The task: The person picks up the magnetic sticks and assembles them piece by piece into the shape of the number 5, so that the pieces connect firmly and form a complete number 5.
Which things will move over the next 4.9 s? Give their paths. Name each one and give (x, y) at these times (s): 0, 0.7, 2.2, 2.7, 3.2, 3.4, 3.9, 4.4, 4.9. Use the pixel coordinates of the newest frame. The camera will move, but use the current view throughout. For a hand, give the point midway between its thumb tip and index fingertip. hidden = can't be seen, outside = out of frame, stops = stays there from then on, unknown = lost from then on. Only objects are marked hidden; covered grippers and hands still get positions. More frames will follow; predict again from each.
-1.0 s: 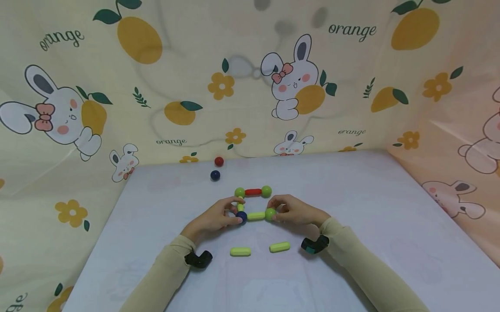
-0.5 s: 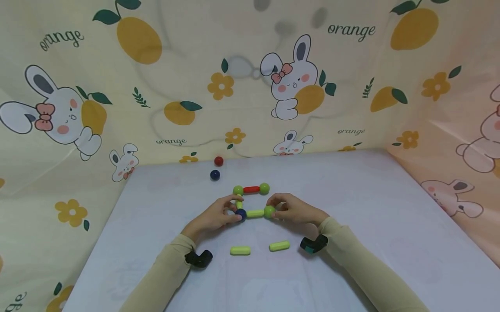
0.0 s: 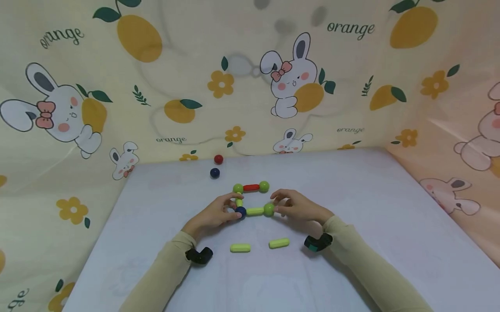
lime green magnetic stick: (279, 244) (279, 244) (279, 233) (279, 227) (275, 224) stops
right hand: (277, 205) (281, 217) (280, 230) (281, 222) (278, 209) (276, 209) (272, 208) stops

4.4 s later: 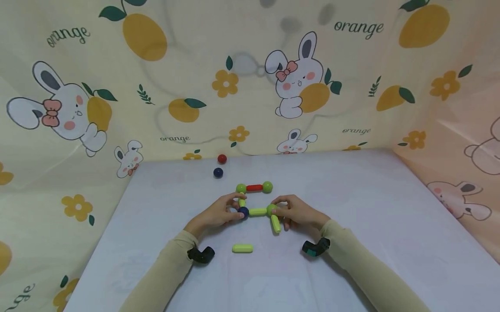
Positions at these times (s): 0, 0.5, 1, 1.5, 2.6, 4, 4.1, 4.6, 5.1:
dark blue magnetic ball: (218, 172) (218, 172) (218, 172) (218, 172) (218, 176) (241, 197) (244, 199) (261, 218) (266, 227)
left hand: (250, 206) (249, 206) (242, 197) (225, 172) (224, 174) (249, 196) (252, 199) (269, 217) (274, 227)

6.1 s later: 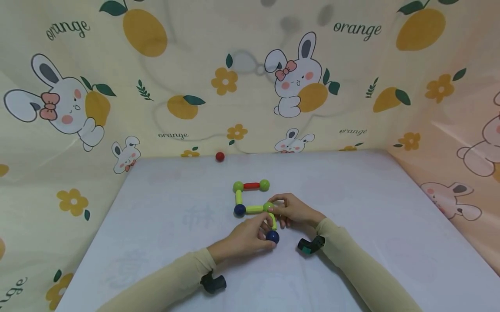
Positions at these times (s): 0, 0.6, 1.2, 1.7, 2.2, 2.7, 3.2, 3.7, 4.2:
left hand: (278, 236) (283, 230) (280, 233) (277, 232) (265, 223) (250, 223) (240, 238) (242, 246) (245, 243)
right hand: (271, 208) (273, 208) (273, 209) (275, 206) (279, 220) (278, 232) (277, 233) stops

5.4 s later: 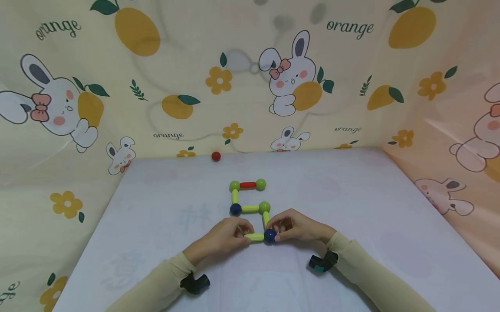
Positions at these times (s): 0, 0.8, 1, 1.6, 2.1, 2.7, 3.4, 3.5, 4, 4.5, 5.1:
red magnetic ball: (216, 156) (216, 156) (216, 156) (216, 156) (216, 156) (216, 156) (216, 156) (217, 156) (217, 163) (213, 164) (208, 173)
left hand: (256, 238) (240, 208) (234, 200) (223, 181) (222, 171) (221, 160) (220, 157) (221, 158) (224, 163) (220, 164) (215, 171)

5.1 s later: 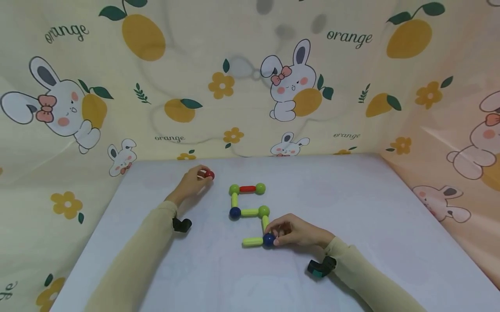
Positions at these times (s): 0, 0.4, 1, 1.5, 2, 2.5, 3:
red magnetic ball: (209, 176) (213, 181) (220, 196) (224, 205) (230, 226) (234, 237) (237, 241)
left hand: (216, 174) (220, 179) (226, 196) (231, 206) (235, 227) (240, 238) (241, 240)

